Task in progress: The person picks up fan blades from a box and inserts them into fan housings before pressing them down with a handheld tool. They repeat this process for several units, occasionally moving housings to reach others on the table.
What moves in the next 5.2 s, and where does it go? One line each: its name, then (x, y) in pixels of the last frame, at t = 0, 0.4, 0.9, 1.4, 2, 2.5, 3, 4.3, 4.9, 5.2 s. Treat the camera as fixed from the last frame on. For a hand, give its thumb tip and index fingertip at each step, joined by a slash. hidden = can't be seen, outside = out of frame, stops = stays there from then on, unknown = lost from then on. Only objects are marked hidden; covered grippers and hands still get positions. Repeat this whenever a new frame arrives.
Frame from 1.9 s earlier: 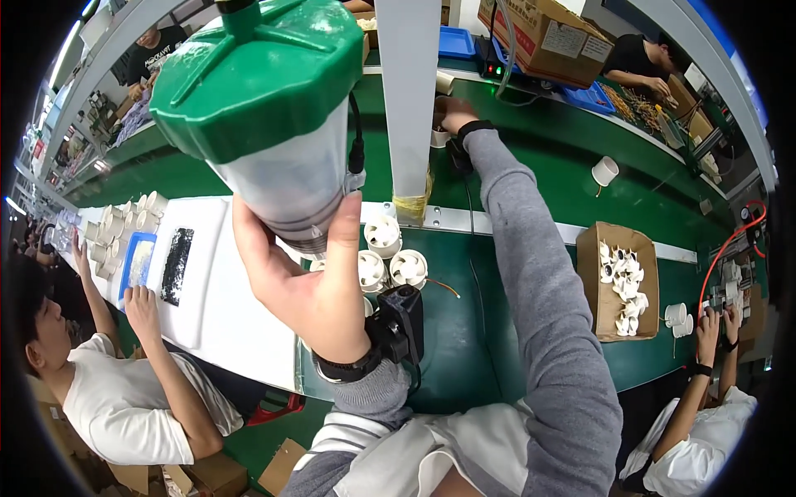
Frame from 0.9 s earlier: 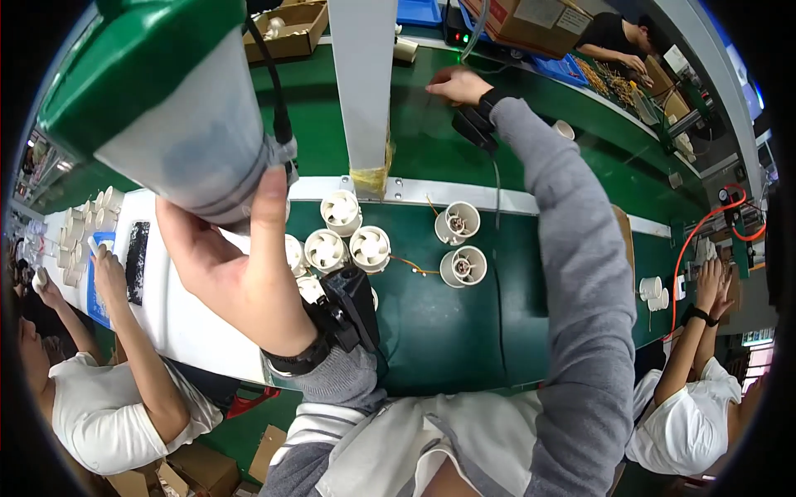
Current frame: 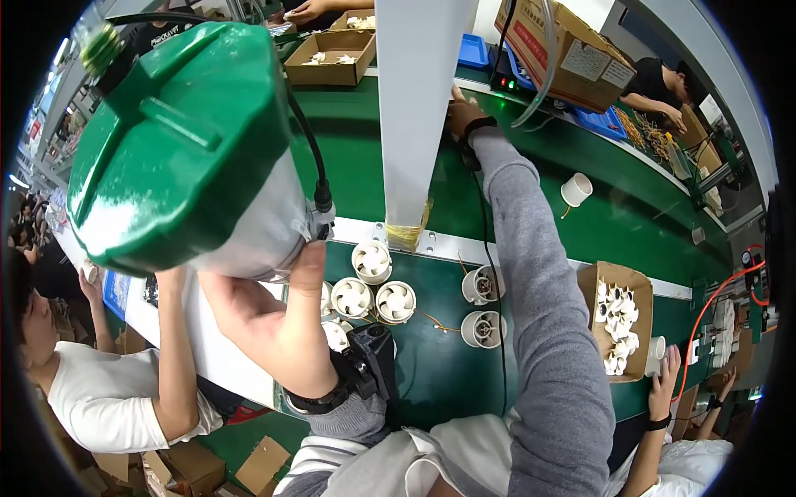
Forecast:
translucent dispenser tool with green cap: (211, 174) (231, 154) (297, 171) (300, 172) (296, 194) (319, 184) (316, 181) (448, 245) (456, 250) (469, 272)
white fan housing with motor: (482, 124) (490, 135) (524, 319) stops
white fan housing with motor: (576, 189) (576, 189) (576, 189) (550, 205) (516, 283) stops
white fan housing with motor: hidden hidden hidden hidden hidden (654, 352) (664, 354) (474, 382) (459, 370) (459, 370)
white fan housing with motor: hidden hidden hidden hidden hidden (651, 347) (651, 347) (515, 368) (503, 371) (503, 371)
white fan housing with motor: hidden hidden hidden hidden hidden (645, 370) (645, 370) (493, 413) (490, 406) (490, 406)
left hand: (313, 233)/(236, 210) (334, 224)/(248, 189) (358, 222)/(295, 181) (379, 228)/(313, 180) (349, 226)/(308, 187) (364, 232)/(323, 189) (361, 233)/(323, 183) (488, 287)/(433, 221) (495, 294)/(431, 219) (500, 299)/(445, 221)
right hand: (456, 119)/(449, 101) (483, 149)/(488, 134) (541, 285)/(540, 270) (555, 207)/(557, 201) (647, 327)/(652, 323) (648, 350)/(658, 343) (661, 350)/(670, 347) (502, 404)/(489, 390) (493, 303)/(500, 258) (476, 340)/(476, 291)

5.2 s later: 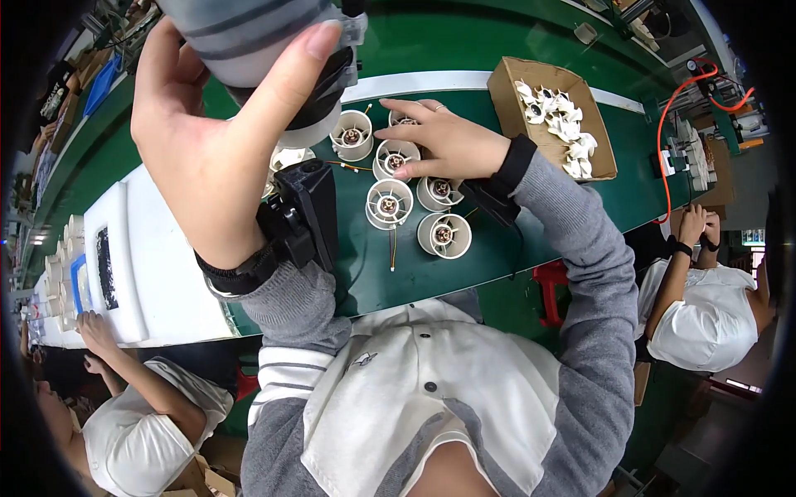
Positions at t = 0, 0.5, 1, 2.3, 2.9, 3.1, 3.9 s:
translucent dispenser tool with green cap: (261, 37) (310, 68) (381, 110) (375, 122) (370, 126) stops
white fan housing with motor: (352, 134) (369, 147) stops
left hand: (298, 36)/(227, 17) (345, 53)/outside (385, 114)/(348, 23) (374, 101)/(336, 39) stops
right hand: (397, 174)/(376, 126) (391, 167)/(376, 130) (392, 99)/(386, 5) (378, 141)/(391, 9) unknown

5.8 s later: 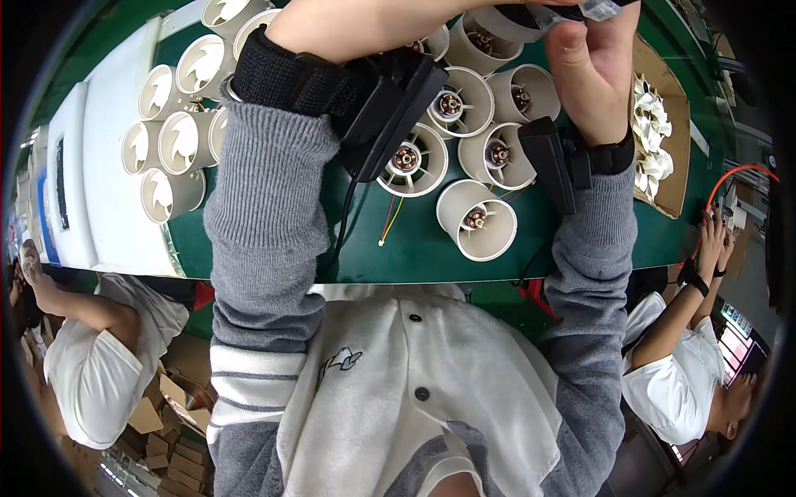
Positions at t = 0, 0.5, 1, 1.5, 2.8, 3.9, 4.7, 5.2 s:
translucent dispenser tool with green cap: (547, 12) (541, 10) (569, 8) (669, 67) (658, 62) (590, 51) (581, 50) (639, 47)
right hand: (577, 30)/outside (580, 30)/outside (625, 57)/outside (619, 135)/(606, 49) (610, 129)/(603, 42) (521, 132)/(532, 5) (515, 131)/outside (577, 133)/(576, 38)

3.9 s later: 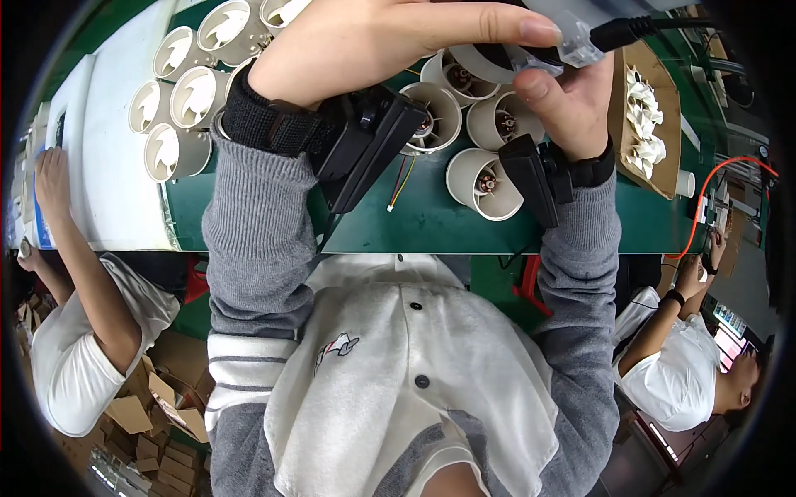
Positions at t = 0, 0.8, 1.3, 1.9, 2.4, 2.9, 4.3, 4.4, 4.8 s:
translucent dispenser tool with green cap: (578, 22) (569, 20) (623, 22) (659, 81) (663, 71) (659, 73) (578, 25) (580, 27) (594, 34)
left hand: (557, 68)/outside (559, 66)/outside (608, 85)/outside (609, 150)/(656, 25) (630, 134)/(639, 13) (619, 131)/(630, 15) (518, 112)/outside (505, 136)/outside (529, 126)/outside
right hand: (518, 96)/outside (513, 88)/outside (571, 104)/(569, 25) (591, 169)/(593, 90) (588, 165)/(586, 92) (588, 161)/(580, 66) (499, 131)/(500, 51) (503, 137)/(503, 51) (506, 142)/(506, 52)

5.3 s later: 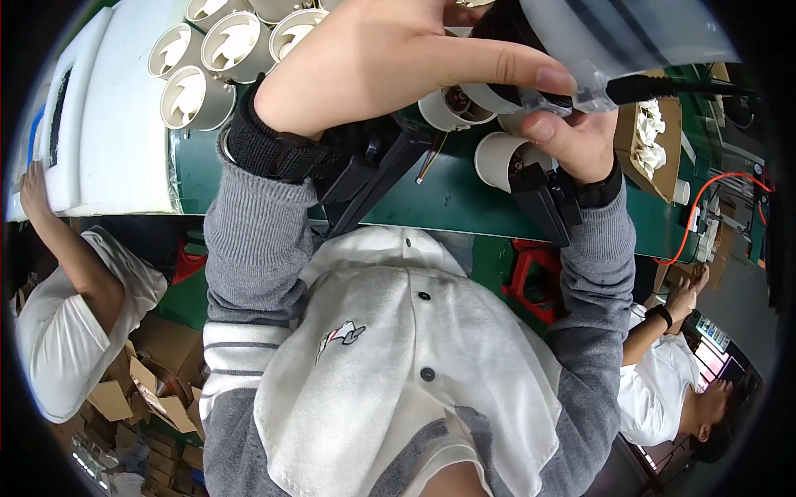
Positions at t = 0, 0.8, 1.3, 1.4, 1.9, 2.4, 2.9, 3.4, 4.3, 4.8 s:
translucent dispenser tool with green cap: (616, 37) (682, 135) (667, 104) (666, 97) (648, 79) (679, 61) hidden hidden hidden hidden
white fan blade: hidden hidden hidden hidden hidden hidden (620, 112) (631, 178) (583, 173) (547, 118)
left hand: (574, 92)/outside (600, 170)/(668, 57) (591, 170)/(658, 56) (599, 173)/(653, 48) (621, 149)/(627, 16) unknown
right hand: (534, 129)/(533, 54) (571, 231)/(576, 131) (586, 217)/(572, 115) (577, 218)/(577, 109) (568, 166)/(586, 79) (651, 121)/(666, 66) (617, 115)/(619, 96) (621, 182)/(627, 153) (574, 195)/(580, 164) (551, 143)/(562, 108)

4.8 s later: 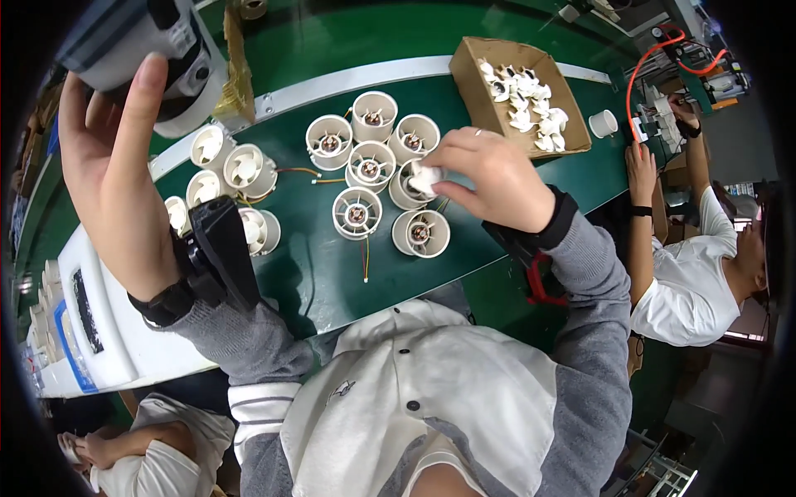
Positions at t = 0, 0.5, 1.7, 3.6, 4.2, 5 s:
translucent dispenser tool with green cap: (131, 37) (119, 31) (114, 23) (152, 76) (173, 92) (155, 65)
white fan blade: hidden hidden (516, 86) (494, 177) (421, 137) (416, 135)
left hand: (144, 70)/(115, 52) (137, 96)/(112, 75) (161, 81)/(119, 58) (144, 91)/(120, 86) (144, 105)/(121, 88) (157, 88)/(126, 77)
right hand: (438, 193)/(430, 163) (411, 183)/(411, 178) (513, 101)/(519, 92) (492, 189)/(475, 142) (420, 139)/(406, 126) (520, 122)/(517, 108)

